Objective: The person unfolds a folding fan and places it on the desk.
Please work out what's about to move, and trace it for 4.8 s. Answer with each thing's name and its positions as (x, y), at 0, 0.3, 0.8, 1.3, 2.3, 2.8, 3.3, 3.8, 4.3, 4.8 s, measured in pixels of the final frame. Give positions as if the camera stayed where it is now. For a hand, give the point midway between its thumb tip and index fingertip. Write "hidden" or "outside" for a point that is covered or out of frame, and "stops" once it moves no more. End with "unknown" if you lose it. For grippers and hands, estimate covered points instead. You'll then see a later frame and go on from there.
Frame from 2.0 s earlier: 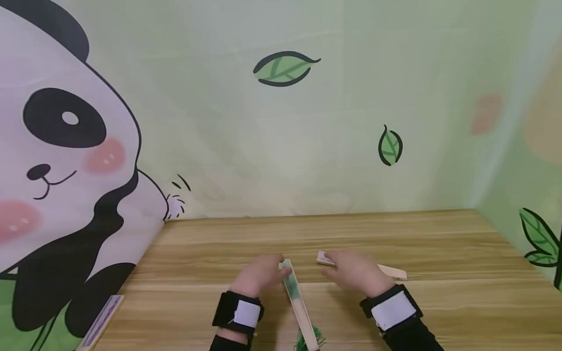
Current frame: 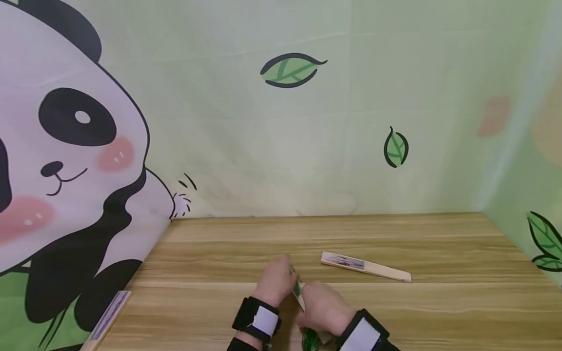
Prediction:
green folding fan with tassel: (301, 299) (303, 296) (309, 267) (324, 239) (337, 217) (338, 211) (334, 211) (332, 210) stops
left hand: (289, 262) (288, 257) (292, 235) (319, 238) (334, 223) (335, 218) (329, 220) stops
right hand: (299, 305) (300, 299) (306, 273) (317, 250) (331, 223) (333, 217) (327, 217) (327, 216) stops

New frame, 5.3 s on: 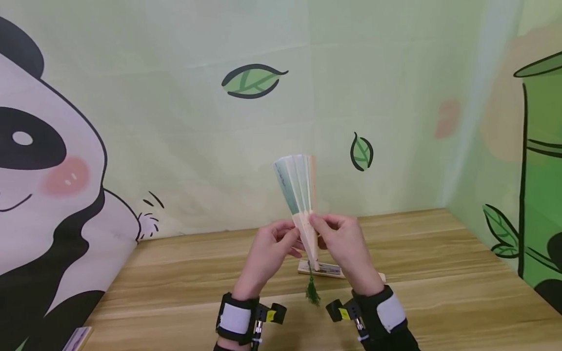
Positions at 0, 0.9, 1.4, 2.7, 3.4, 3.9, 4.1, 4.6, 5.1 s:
green folding fan with tassel: (303, 210) (304, 206) (304, 202) (302, 197) (297, 195) (298, 192) stops
left hand: (298, 223) (294, 222) (290, 218) (282, 216) (277, 212) (275, 213) (275, 214) (274, 214) (269, 214)
right hand: (303, 216) (311, 211) (315, 212) (321, 209) (321, 208) (322, 207) (324, 206) (322, 207) (320, 209)

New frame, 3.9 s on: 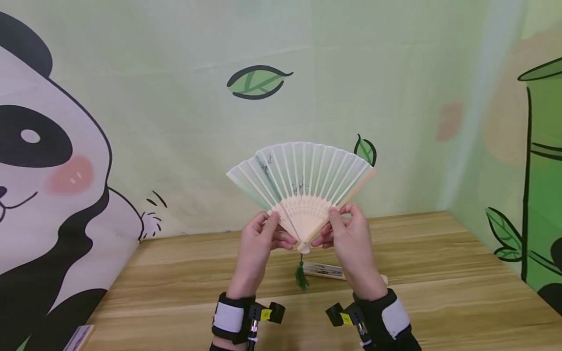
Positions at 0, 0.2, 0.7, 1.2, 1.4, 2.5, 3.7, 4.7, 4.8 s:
green folding fan with tassel: (302, 193) (303, 191) (303, 190) (301, 189) (300, 186) (301, 178) (303, 168) (237, 204) (225, 211)
left hand: (278, 213) (278, 214) (278, 214) (273, 214) (272, 213) (269, 209) (270, 207) (214, 226) (202, 232)
right hand: (326, 208) (328, 207) (325, 208) (324, 210) (326, 208) (331, 205) (336, 206) (270, 226) (257, 229)

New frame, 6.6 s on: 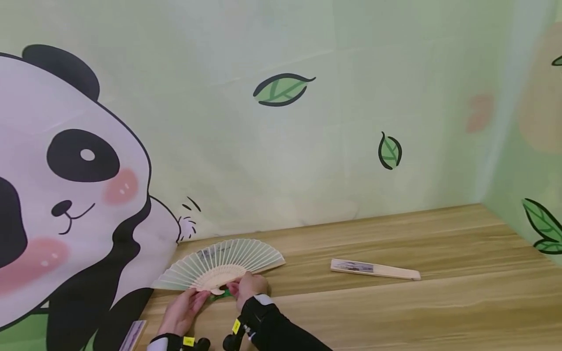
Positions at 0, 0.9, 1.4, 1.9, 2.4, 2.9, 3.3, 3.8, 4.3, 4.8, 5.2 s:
white folding fan with blossoms and birds: (375, 269) (375, 269) (375, 269) (375, 269) (376, 270) (373, 270) (365, 267) (336, 244) (324, 224) (314, 218) (322, 217)
left hand: (200, 278) (224, 260) (301, 251) (368, 263) (366, 263) (361, 268) (355, 260) (333, 239) (310, 210) (310, 214) (319, 217)
right hand: (243, 268) (282, 269) (347, 251) (371, 257) (375, 265) (373, 265) (364, 261) (337, 243) (325, 229) (313, 223) (318, 221)

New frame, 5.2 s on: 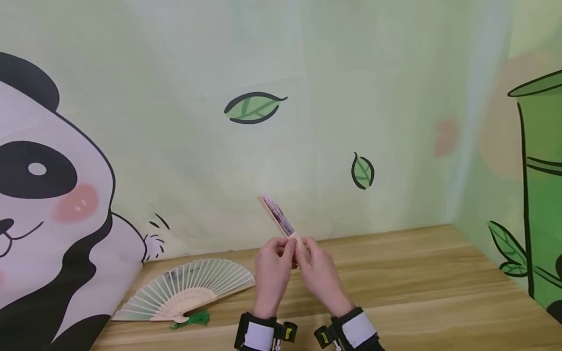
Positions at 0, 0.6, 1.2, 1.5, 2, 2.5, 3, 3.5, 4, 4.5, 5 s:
white folding fan with blossoms and birds: (292, 236) (296, 244) (301, 244) (298, 241) (298, 242) (298, 239) (299, 237) (298, 234) (299, 233) (299, 230) (299, 228)
left hand: (290, 236) (290, 241) (293, 243) (289, 245) (288, 244) (285, 241) (284, 241) (282, 240) (282, 239) (279, 239) (277, 239)
right hand: (289, 240) (294, 246) (299, 243) (300, 239) (302, 243) (306, 241) (309, 238) (312, 236) (313, 234) stops

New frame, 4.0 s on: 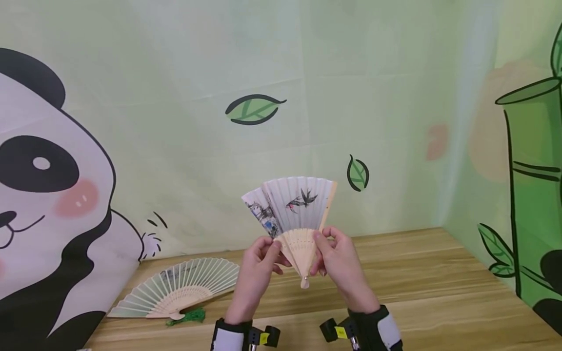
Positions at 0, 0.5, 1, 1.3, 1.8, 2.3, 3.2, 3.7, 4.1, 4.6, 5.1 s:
white folding fan with blossoms and birds: (296, 229) (296, 227) (296, 225) (295, 224) (295, 222) (296, 219) (297, 216) (297, 212) (297, 210) (299, 206) (303, 203)
left hand: (279, 237) (276, 236) (274, 237) (273, 236) stops
right hand: (309, 231) (310, 231) (313, 230) (313, 229) (314, 229) (318, 227) (321, 225) (324, 224) (325, 224) (329, 222) (336, 221)

